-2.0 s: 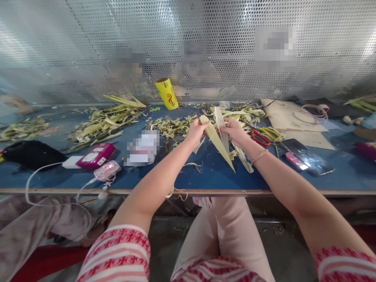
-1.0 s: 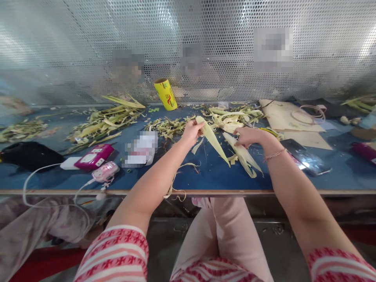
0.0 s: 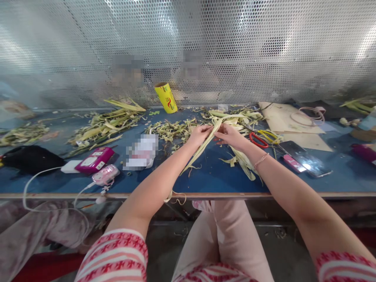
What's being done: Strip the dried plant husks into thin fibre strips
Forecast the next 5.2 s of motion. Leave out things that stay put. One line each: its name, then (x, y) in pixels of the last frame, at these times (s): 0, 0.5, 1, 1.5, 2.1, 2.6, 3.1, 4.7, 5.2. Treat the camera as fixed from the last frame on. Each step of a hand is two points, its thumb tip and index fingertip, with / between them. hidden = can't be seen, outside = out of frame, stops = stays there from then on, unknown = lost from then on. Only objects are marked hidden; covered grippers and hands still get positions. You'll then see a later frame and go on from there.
long pale green corn husk: (203, 146) (207, 146) (211, 143) (212, 143) (212, 137) (214, 138) (211, 148) (203, 136) (205, 120)
cream corn husk leaf: hidden hidden hidden hidden hidden hidden hidden (212, 138) (232, 109)
left hand: (214, 128)/(215, 129) (213, 128)/(215, 130) (208, 127)/(211, 128) (212, 133)/(214, 127) (207, 125)/(209, 127) (210, 128)/(212, 128) (213, 129)/(213, 129) (198, 115)/(198, 123) (211, 121)/(210, 124)
right hand: (212, 134)/(216, 131) (215, 133)/(219, 133) (221, 132)/(223, 127) (218, 133)/(220, 126) (222, 126)/(224, 125) (223, 120)/(223, 122) unknown

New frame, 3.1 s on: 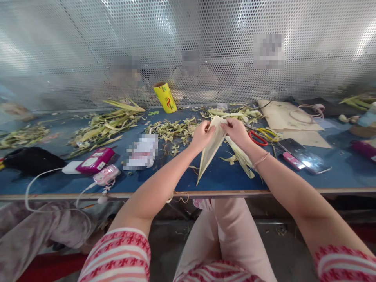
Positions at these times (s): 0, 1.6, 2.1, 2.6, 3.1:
long pale green corn husk: (211, 146) (203, 135) (205, 119) (193, 118) (217, 144)
cream corn husk leaf: hidden (212, 137) (231, 108) (246, 110) (224, 138)
left hand: (213, 128)/(213, 128) (198, 114)/(197, 122) (211, 120)/(209, 123) (194, 117)/(194, 118) (223, 144)/(216, 142)

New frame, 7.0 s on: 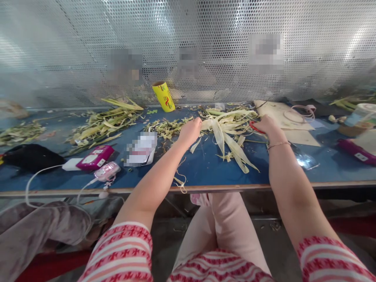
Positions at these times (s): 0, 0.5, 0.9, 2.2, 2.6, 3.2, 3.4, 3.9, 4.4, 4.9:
long pale green corn husk: (201, 127) (199, 122) (197, 119) (198, 119) (203, 122) (201, 127) (202, 128) (204, 132) stops
red and yellow handled scissors: (254, 125) (237, 113) (218, 127) (218, 127) (221, 127) (232, 126) (235, 128) (231, 133) stops
left hand: (199, 123)/(200, 125) (197, 120)/(196, 122) (195, 117)/(195, 119) (196, 117)/(196, 120) (201, 121)/(200, 124) (198, 124)/(200, 127) (199, 125)/(201, 128) (203, 129)/(206, 131) stops
right hand: (251, 123)/(260, 119) (229, 116)/(237, 102) (211, 131)/(213, 123) (210, 127)/(215, 130) (213, 129)/(219, 131) (227, 131)/(227, 123) (232, 136)/(230, 127) (230, 141)/(227, 132) stops

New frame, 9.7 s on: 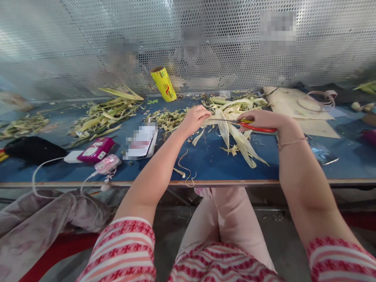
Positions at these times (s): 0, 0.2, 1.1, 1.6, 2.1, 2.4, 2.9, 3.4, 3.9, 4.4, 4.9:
long pale green corn husk: (210, 121) (210, 121) (210, 120) (209, 118) (210, 119) (210, 118) (205, 114) (198, 121) (211, 127) (217, 138) (214, 141)
red and yellow handled scissors: (239, 122) (239, 122) (241, 122) (240, 121) (240, 122) (240, 121) (247, 116) (258, 119) stops
left hand: (209, 115)/(212, 118) (208, 115)/(212, 118) (210, 115)/(213, 118) (207, 112)/(211, 114) (209, 113)/(212, 115) (209, 113)/(213, 116) (200, 108)/(205, 110) (200, 113)/(206, 101) (215, 117)/(219, 109) (222, 119)/(221, 117) (218, 117)/(215, 120)
right hand: (239, 130)/(233, 122) (239, 130)/(233, 122) (240, 130)/(235, 121) (239, 129)/(234, 120) (239, 129)/(233, 121) (239, 129)/(234, 122) (243, 123)/(242, 115) (224, 110)/(225, 106) (223, 106)/(228, 107) (222, 113)/(225, 111) (218, 117)/(221, 119)

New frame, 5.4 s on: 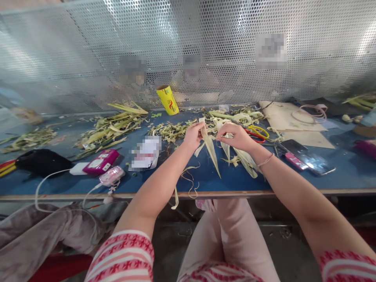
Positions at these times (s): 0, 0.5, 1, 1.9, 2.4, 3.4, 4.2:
long pale green corn husk: (210, 146) (209, 147) (223, 155) (217, 142) (223, 149) (227, 156) (224, 148)
left hand: (207, 121)/(204, 124) (205, 123)/(203, 124) (224, 134)/(216, 134) (202, 123)/(200, 125) (215, 125)/(211, 127) (216, 129)/(215, 130) (223, 130)/(219, 131)
right hand: (215, 140)/(217, 141) (229, 150)/(230, 151) (216, 130)/(221, 133) (236, 141)/(236, 142) (223, 125)/(228, 127) (220, 129)/(218, 131) (224, 123)/(224, 125)

